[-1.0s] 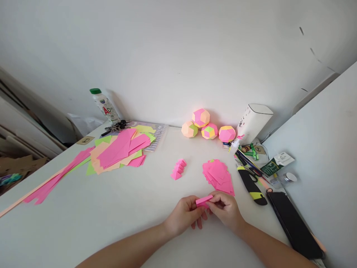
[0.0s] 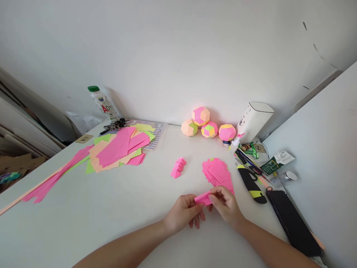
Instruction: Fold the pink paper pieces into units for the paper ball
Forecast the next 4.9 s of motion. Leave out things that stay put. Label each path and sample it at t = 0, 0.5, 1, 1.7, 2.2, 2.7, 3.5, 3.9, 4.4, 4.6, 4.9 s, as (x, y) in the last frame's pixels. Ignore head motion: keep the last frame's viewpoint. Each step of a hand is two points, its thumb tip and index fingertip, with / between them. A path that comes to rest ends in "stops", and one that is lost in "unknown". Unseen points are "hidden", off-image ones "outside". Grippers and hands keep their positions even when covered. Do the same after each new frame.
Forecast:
small folded pink paper piece: (203, 199) (202, 200) (203, 199) (201, 200) (203, 206) (201, 201) (203, 196) (207, 200) (205, 206) stops
left hand: (206, 203)/(205, 210) (206, 202)/(203, 208) (206, 203)/(202, 208) (206, 204)/(202, 210) (199, 215)/(201, 214) (204, 207)/(200, 209) (200, 197)/(192, 199) (203, 202)/(206, 199) (204, 203)/(195, 203) (203, 205)/(202, 201) (203, 207)/(208, 197)
right hand: (210, 196)/(211, 196) (206, 202)/(207, 206) (206, 203)/(209, 208) (207, 199)/(211, 210) (210, 211)/(210, 212) (206, 206)/(206, 208) (210, 200)/(214, 202) (211, 200)/(207, 199) (207, 205)/(210, 212) stops

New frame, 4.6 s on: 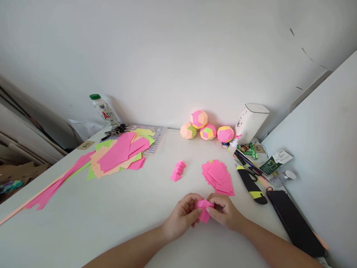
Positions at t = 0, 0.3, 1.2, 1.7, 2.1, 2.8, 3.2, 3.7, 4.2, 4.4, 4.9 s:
left hand: (202, 208)/(202, 204) (202, 210)/(207, 200) (202, 208)/(208, 211) (203, 211)/(209, 206) (203, 212)/(210, 208) (203, 211)/(203, 217) (204, 210)/(200, 218) (203, 205)/(202, 207) (203, 205)/(200, 206) (203, 206)/(200, 209) (204, 205)/(198, 212)
right hand: (207, 209)/(212, 215) (206, 209)/(212, 216) (207, 205)/(209, 202) (206, 206)/(205, 205) (206, 206)/(206, 206) (208, 204)/(209, 208) (207, 207)/(203, 204) (206, 206)/(200, 203) (206, 206)/(200, 205) (206, 206)/(201, 208) (207, 207)/(204, 212)

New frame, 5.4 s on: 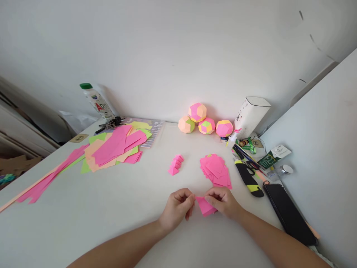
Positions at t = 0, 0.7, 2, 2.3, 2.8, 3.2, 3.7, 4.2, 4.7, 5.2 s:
small folded pink paper piece: (205, 206) (205, 208) (202, 209) (204, 200) (197, 196) (199, 203) (198, 201) (198, 200) (200, 203) (200, 204)
left hand: (196, 193)/(192, 203) (197, 201)/(195, 205) (200, 199)/(196, 203) (193, 188)/(191, 193) (192, 190)/(188, 191) (197, 201)/(202, 195) (198, 206)/(204, 192) (199, 203)/(202, 193) (200, 204)/(207, 202) (200, 204)/(207, 206)
right hand: (205, 197)/(205, 203) (206, 201)/(207, 206) (204, 200)/(208, 205) (208, 193)/(208, 196) (205, 199)/(201, 201) (204, 202)/(200, 193) (203, 202)/(199, 191) (204, 201)/(205, 204) (204, 201)/(207, 197) (204, 199)/(205, 200)

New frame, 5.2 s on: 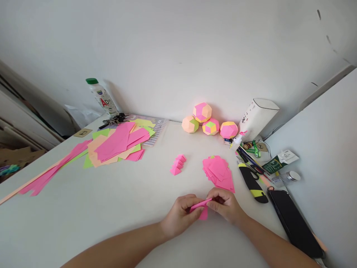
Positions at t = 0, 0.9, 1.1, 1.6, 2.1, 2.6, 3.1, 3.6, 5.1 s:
small folded pink paper piece: (202, 207) (202, 209) (202, 209) (201, 208) (202, 209) (203, 211) stops
left hand: (203, 207)/(209, 209) (202, 207)/(207, 214) (203, 207)/(205, 216) (203, 206)/(205, 211) (203, 203)/(203, 207) (203, 203)/(198, 211) (201, 203)/(201, 213) (201, 209)/(198, 212) (204, 205)/(198, 208)
right hand: (207, 202)/(207, 203) (209, 203)/(211, 205) (210, 201)/(211, 205) (208, 204)/(208, 207) (206, 203)/(204, 204) (207, 203)/(205, 206) (207, 203)/(207, 206) (205, 208)/(205, 213) (206, 206)/(207, 212)

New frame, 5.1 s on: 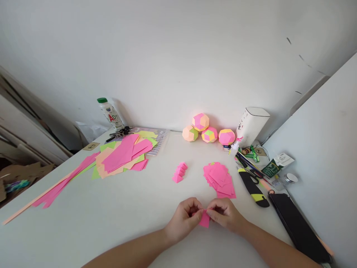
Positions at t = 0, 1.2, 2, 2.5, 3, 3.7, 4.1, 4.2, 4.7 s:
small folded pink paper piece: (204, 218) (204, 217) (204, 217) (204, 208) stops
left hand: (205, 210)/(200, 214) (204, 211)/(202, 217) (204, 214)/(208, 210) (201, 207)/(202, 199) (202, 208)/(200, 198) (203, 211)/(201, 209) (202, 211)/(207, 202) stops
right hand: (207, 211)/(209, 217) (205, 212)/(209, 217) (207, 211)/(213, 217) (207, 210)/(212, 214) (208, 206)/(213, 212) (207, 210)/(217, 215) (207, 210)/(211, 215) stops

